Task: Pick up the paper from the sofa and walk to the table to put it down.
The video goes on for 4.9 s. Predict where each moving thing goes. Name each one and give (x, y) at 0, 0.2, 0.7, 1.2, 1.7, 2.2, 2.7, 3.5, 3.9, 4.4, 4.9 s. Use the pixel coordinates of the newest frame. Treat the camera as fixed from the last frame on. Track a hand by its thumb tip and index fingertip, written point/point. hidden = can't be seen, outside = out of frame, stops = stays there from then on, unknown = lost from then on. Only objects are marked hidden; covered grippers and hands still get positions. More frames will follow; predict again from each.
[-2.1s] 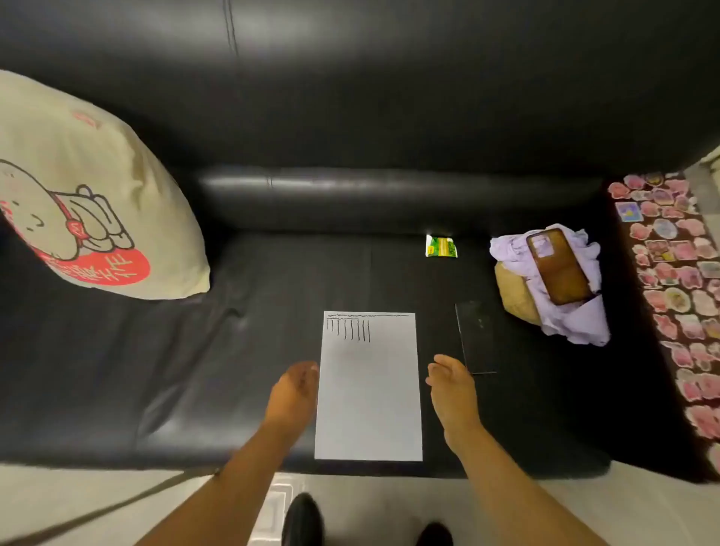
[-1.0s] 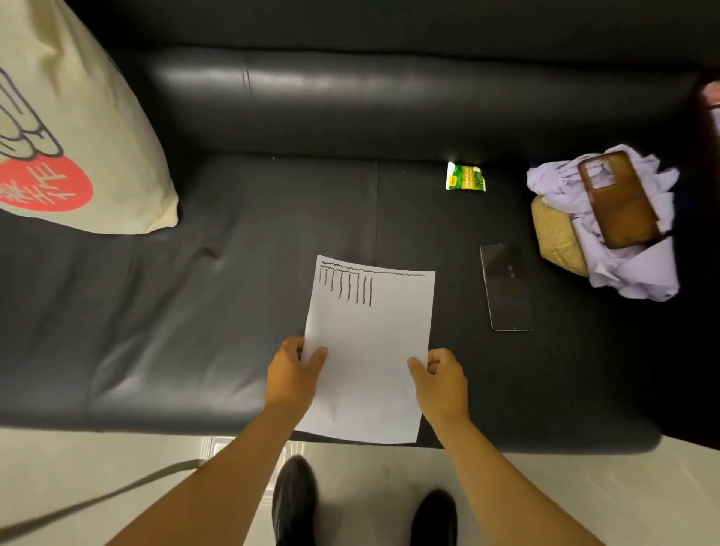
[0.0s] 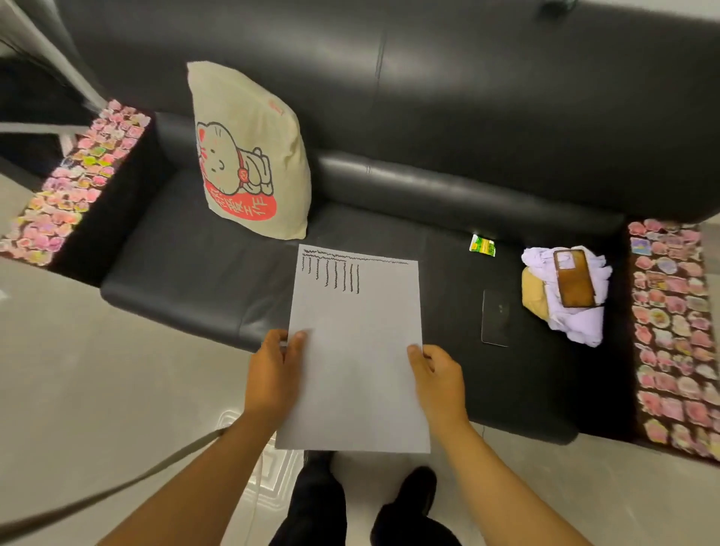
white paper sheet with drawn lines: (356, 349) (311, 363) (36, 411) outside outside outside outside outside outside outside outside
left hand: (299, 329)/(295, 339) (243, 351)/(245, 362) outside outside outside outside outside outside outside outside outside
right hand: (414, 345)/(408, 357) (381, 350)/(381, 372) (148, 358)/(154, 387) outside outside outside outside outside outside outside outside

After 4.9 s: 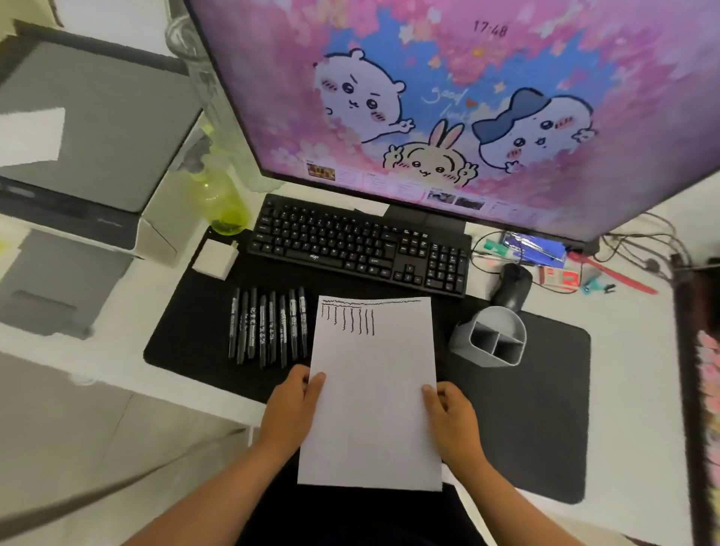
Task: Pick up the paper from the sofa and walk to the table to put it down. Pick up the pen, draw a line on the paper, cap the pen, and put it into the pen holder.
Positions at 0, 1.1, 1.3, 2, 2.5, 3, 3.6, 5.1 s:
black marker pen: (303, 323) (303, 323) (303, 323) (303, 323) (303, 323) (319, 311) (363, 406) (413, 349)
left hand: (321, 373)/(317, 388) (329, 403)/(342, 375) (328, 402)/(342, 375) (325, 408)/(341, 381) (313, 370)/(321, 360) (325, 331)/(306, 334) (344, 408)/(347, 396) (336, 391)/(333, 374)
right hand: (428, 387)/(425, 401) (390, 416)/(401, 385) (392, 415)/(402, 383) (390, 419)/(400, 387) (389, 418)/(399, 386) (389, 419)/(399, 386) (352, 405)/(349, 394) (398, 333)/(393, 342)

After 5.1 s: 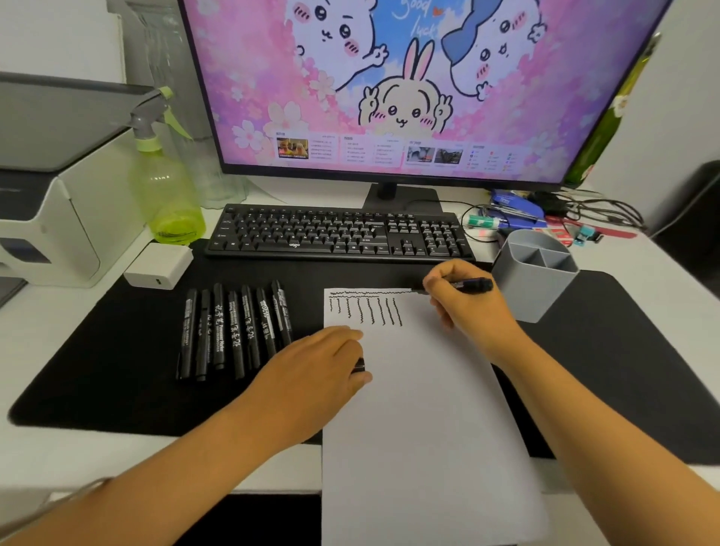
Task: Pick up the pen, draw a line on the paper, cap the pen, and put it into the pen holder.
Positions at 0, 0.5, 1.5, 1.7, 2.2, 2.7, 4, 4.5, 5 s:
black marker pen: (454, 287) (440, 290) (441, 294) (443, 296) (446, 299) (447, 302) (475, 336) (470, 352) (483, 307)
left hand: (367, 377)/(352, 372) (361, 377)/(349, 366) (363, 375)/(351, 368) (363, 374)/(351, 368) (362, 374)/(351, 365) (363, 374)/(351, 367) (411, 358)/(398, 347) (422, 368)/(417, 363) (435, 344)/(439, 301)
right hand: (427, 276)/(426, 287) (420, 275)/(418, 291) (424, 287)/(422, 300) (425, 291)/(426, 305) (428, 294)/(430, 308) (430, 296)/(431, 311) (444, 325)/(431, 345) (433, 334)/(442, 355) (476, 299)/(462, 300)

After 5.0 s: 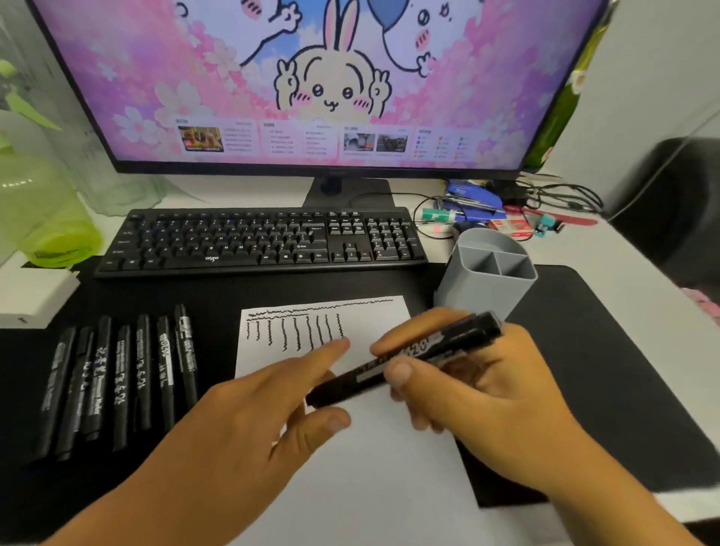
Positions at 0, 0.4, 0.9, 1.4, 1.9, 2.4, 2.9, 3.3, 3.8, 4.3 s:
black marker pen: (405, 360) (553, 202) (488, 242) (470, 245) stops
black marker pen: (187, 356) (187, 356) (187, 356) (203, 329) (340, 405) (422, 393) (402, 301) (384, 306) (387, 307) (390, 311)
left hand: (346, 412)/(359, 342) (187, 396)/(169, 374) (224, 382)/(184, 385) (222, 350)/(191, 382) (296, 441)/(308, 404) (230, 449)/(244, 456) (290, 395)/(287, 388) (290, 409)/(282, 395) stops
right hand: (394, 353)/(380, 349) (533, 191)/(551, 237) (461, 250)/(483, 261) (483, 239)/(520, 230) (338, 365)/(340, 395) (358, 386)/(354, 415) (376, 286)/(375, 302) (360, 288)/(358, 304) (365, 294)/(362, 313) (370, 303)/(367, 321)

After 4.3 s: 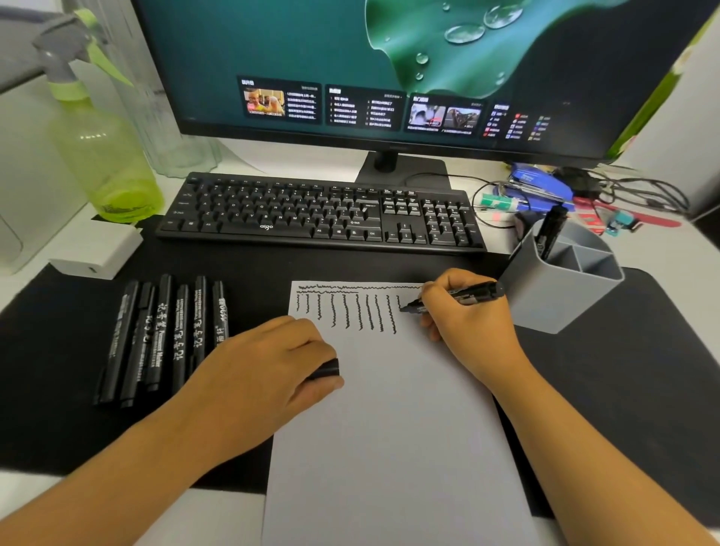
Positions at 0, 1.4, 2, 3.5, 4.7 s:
black marker pen: (453, 298) (458, 315) (506, 401) (535, 410) (592, 224)
black marker pen: (221, 314) (221, 314) (221, 314) (221, 314) (238, 333)
left hand: (343, 383)/(333, 367) (342, 380)/(333, 364) (372, 417)/(355, 383) (492, 520)/(491, 424) (271, 359)/(224, 374)
right hand: (427, 288)/(423, 307) (430, 304)/(431, 327) (465, 371)/(433, 391) (418, 422)/(453, 441) (544, 230)/(582, 263)

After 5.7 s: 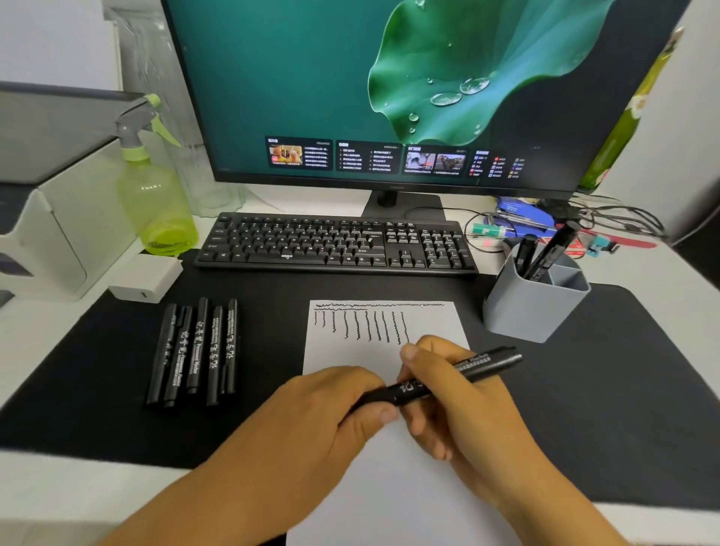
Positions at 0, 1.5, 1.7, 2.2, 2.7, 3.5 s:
black marker pen: (433, 381) (453, 304) (453, 304) (456, 308) (458, 314) (462, 320)
left hand: (393, 405)/(395, 401) (357, 384)/(345, 375) stops
right hand: (407, 350)/(409, 392) (436, 292)/(429, 308) (437, 294)/(429, 309) (440, 305)/(432, 318) (441, 309)/(436, 325) (445, 314)/(440, 332)

